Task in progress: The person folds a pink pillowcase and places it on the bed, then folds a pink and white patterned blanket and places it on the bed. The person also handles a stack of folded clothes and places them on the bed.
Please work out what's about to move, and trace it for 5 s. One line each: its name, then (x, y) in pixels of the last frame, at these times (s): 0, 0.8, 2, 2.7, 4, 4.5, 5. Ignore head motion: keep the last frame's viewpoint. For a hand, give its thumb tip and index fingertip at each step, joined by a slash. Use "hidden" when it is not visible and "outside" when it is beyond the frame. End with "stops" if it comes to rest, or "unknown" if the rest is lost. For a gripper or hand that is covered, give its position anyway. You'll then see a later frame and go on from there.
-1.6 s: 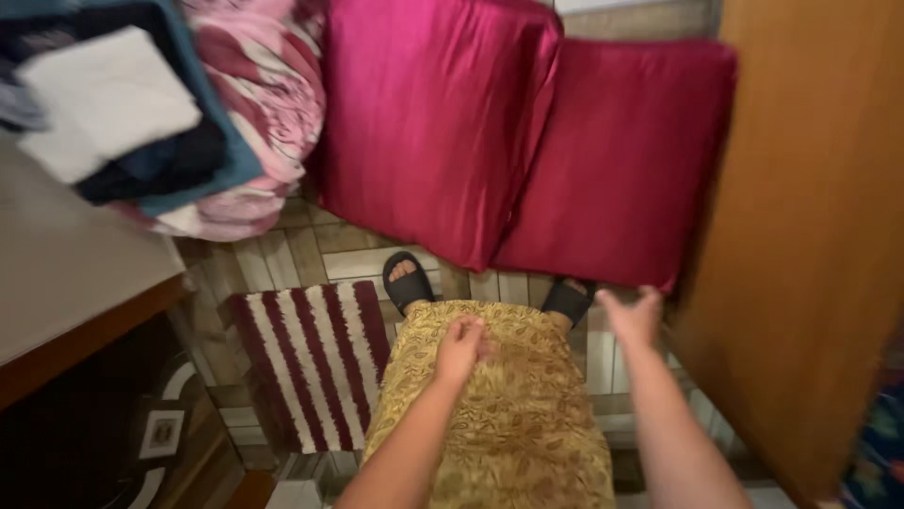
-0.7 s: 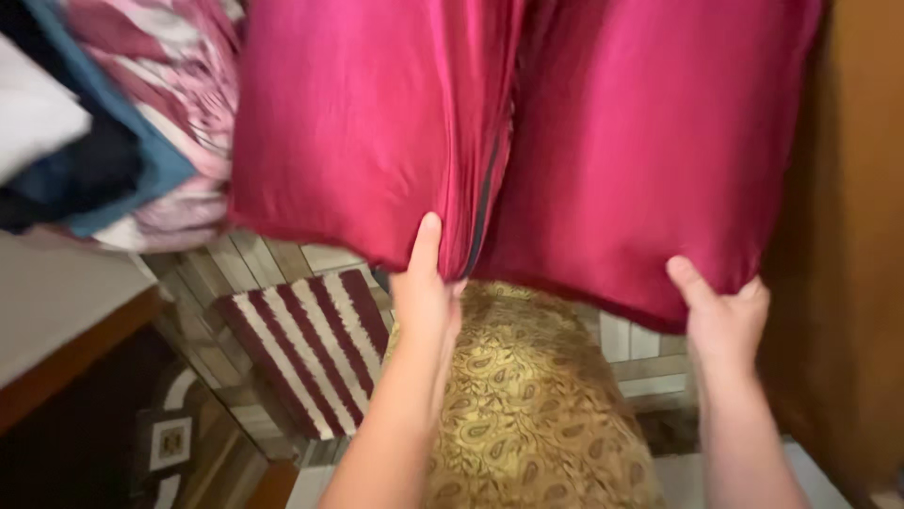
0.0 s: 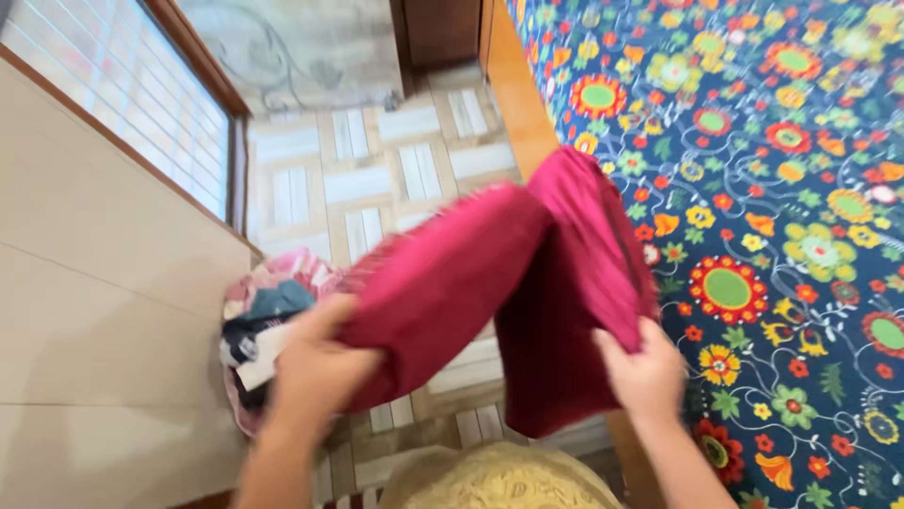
magenta cushion with patterned face: (431, 290) (475, 341) (791, 175) (752, 161) stops
magenta cushion with patterned face: (576, 297) (700, 407) outside stops
left hand: (378, 350)/(374, 311) (454, 387)/(464, 351) (835, 129)/(837, 93) (687, 236)/(709, 236) (652, 216)/(689, 190) (648, 219)/(682, 196) (645, 224)/(681, 204)
right hand: (596, 334)/(618, 323) outside (787, 400)/(836, 386) (771, 316)/(782, 312) (763, 162)/(801, 152) (792, 185)/(861, 186) (738, 180)/(785, 172)

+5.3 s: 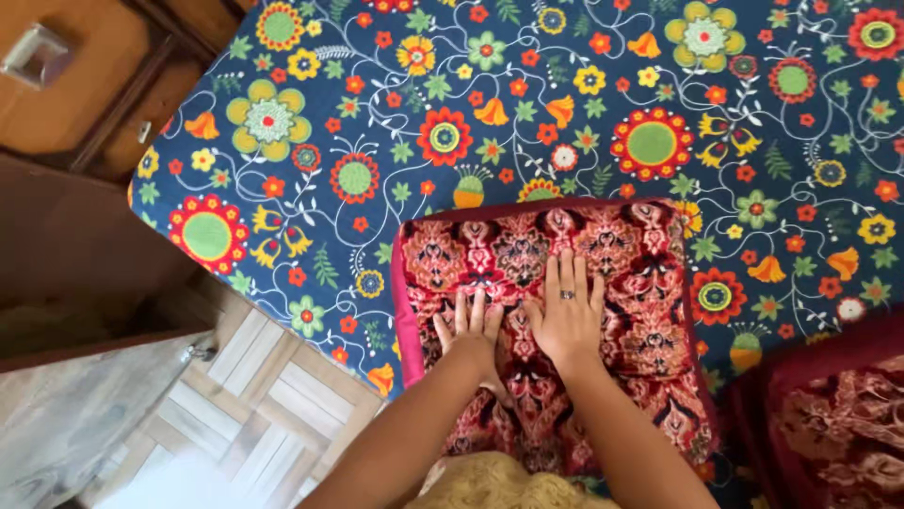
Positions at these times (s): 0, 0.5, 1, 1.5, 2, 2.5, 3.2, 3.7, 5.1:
magenta cushion with patterned face: (548, 336) (548, 336) (548, 336) (548, 336) (548, 336) (548, 336) (545, 304) (887, 379) (460, 307)
left hand: (506, 403)/(493, 296) (515, 406)/(502, 312) (376, 338)/(343, 304) (475, 357)/(433, 268) (479, 366)/(447, 265) (471, 352)/(433, 254) (487, 360)/(448, 296) (384, 487)/(345, 430) (420, 365)/(421, 257)
right hand: (529, 294)/(556, 251) (537, 263)/(565, 222) (442, 261)/(468, 214) (472, 278)/(495, 225) (593, 280)/(599, 255) (544, 338)/(593, 290) (696, 298)/(688, 274) (593, 480)/outside (286, 421)/(261, 385)

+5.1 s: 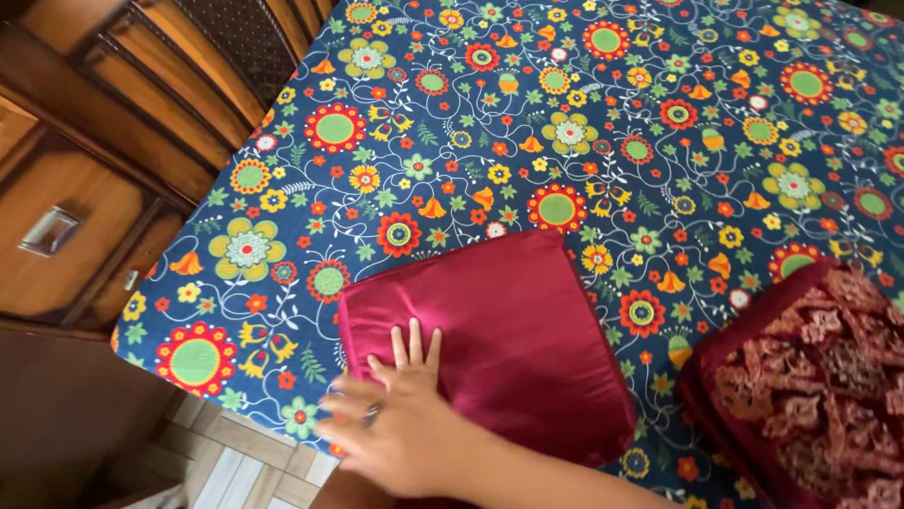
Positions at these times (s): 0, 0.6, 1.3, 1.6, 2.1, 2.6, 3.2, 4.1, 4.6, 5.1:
left hand: (445, 444)/(437, 346) (457, 458)/(444, 352) (455, 459)/(428, 366) (303, 470)/(298, 445) (271, 479)/(275, 438) (287, 461)/(291, 418) (417, 421)/(399, 384) (267, 503)/(258, 465) (167, 463)/(166, 429) (262, 374)/(256, 339)
right hand: (355, 467)/(341, 429) (645, 280)/(671, 270) (535, 368)/(587, 339) outside outside (456, 457)/(462, 398) (468, 430)/(489, 356) (429, 274)/(467, 257) (325, 346)/(338, 327) (324, 414)/(323, 394)

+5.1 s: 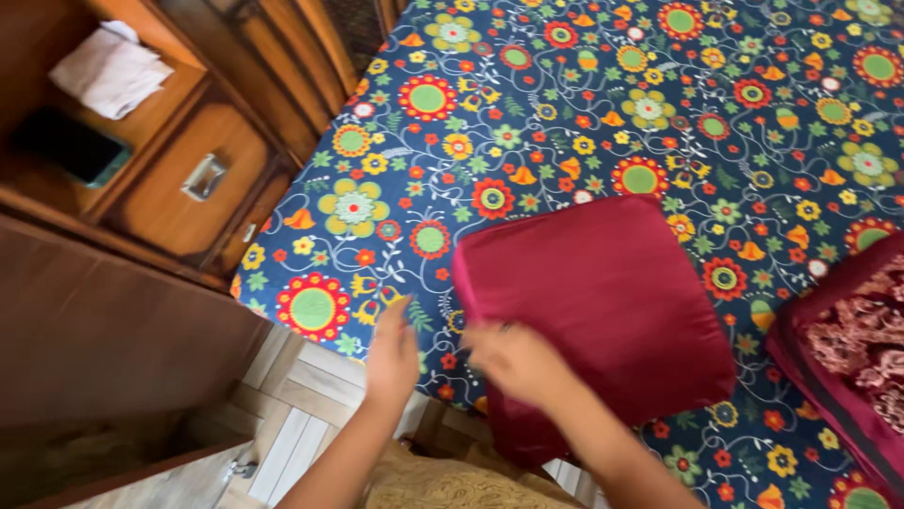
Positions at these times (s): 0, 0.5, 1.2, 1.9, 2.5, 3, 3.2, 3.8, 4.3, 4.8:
left hand: (411, 325)/(407, 292) (553, 362)/(539, 281) (569, 392)/(537, 298) (571, 402)/(543, 308) (581, 402)/(546, 311) (590, 400)/(561, 318) (592, 449)/(563, 362) (586, 436)/(555, 351) (574, 426)/(561, 344) (577, 418)/(539, 335)
right hand: (476, 362)/(467, 345) (561, 328)/(554, 282) (675, 260)/(699, 225) (629, 281)/(648, 255) (601, 279)/(618, 247) (571, 269)/(581, 244) (509, 302)/(520, 262) (517, 300)/(529, 257) (536, 340)/(525, 301) (569, 295)/(578, 284)

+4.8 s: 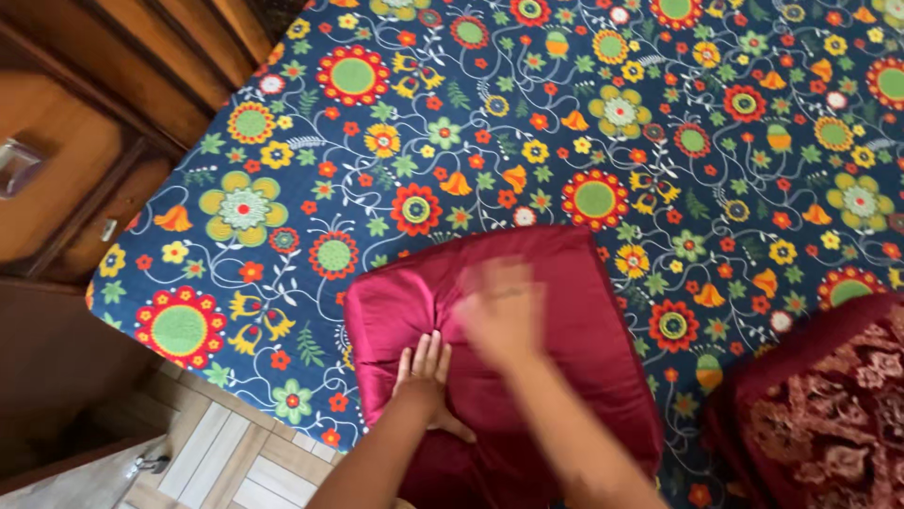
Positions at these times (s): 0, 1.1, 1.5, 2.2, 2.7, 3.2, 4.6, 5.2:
magenta cushion with patterned face: (501, 375) (501, 375) (501, 375) (501, 375) (501, 375) (501, 375) (446, 311) (447, 309)
left hand: (472, 448)/(446, 347) (513, 379)/(505, 337) (489, 409)/(480, 357) (464, 472)/(451, 405) outside/(352, 486) outside (376, 347)/(349, 297) (429, 349)/(417, 306)
right hand: (469, 311)/(484, 296) (668, 430)/(770, 399) (520, 391)/(545, 346) (522, 430)/(534, 380) (488, 497)/(526, 427) (383, 471)/(340, 446) (630, 334)/(682, 309) (463, 330)/(470, 289)

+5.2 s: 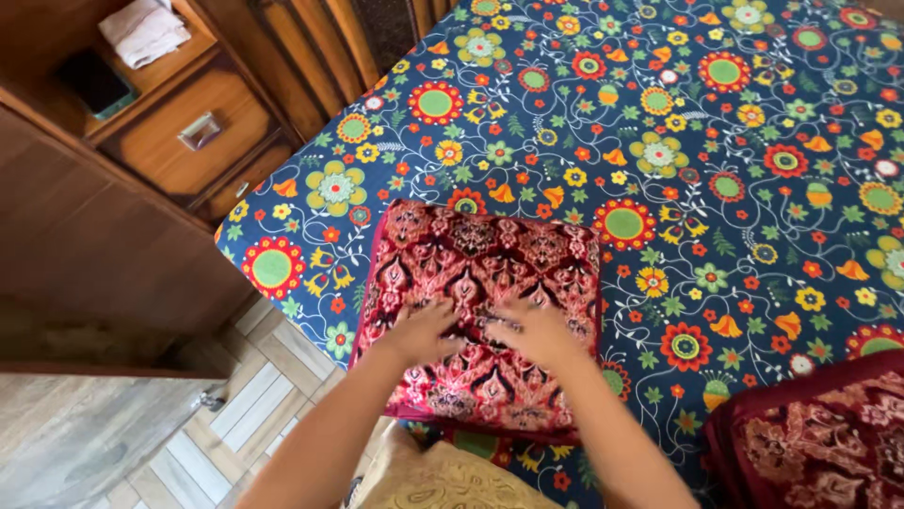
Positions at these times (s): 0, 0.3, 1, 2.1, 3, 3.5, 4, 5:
magenta cushion with patterned face: (480, 318) (490, 309) (451, 249) (422, 185) (289, 3) outside outside outside
left hand: (459, 350)/(455, 313) (402, 286)/(350, 271) (326, 250)/(333, 226) (341, 222)/(348, 174) (261, 55)/(235, 50) (245, 66)/(235, 57) (256, 26)/(246, 17) (280, 84)/(260, 30)
right hand: (491, 337)/(502, 306) (573, 299)/(602, 299) (561, 271)/(595, 240) (472, 234)/(440, 229) (328, 96)/(374, 93) (321, 99)/(369, 96) (317, 98)/(361, 90) (301, 177)/(349, 147)

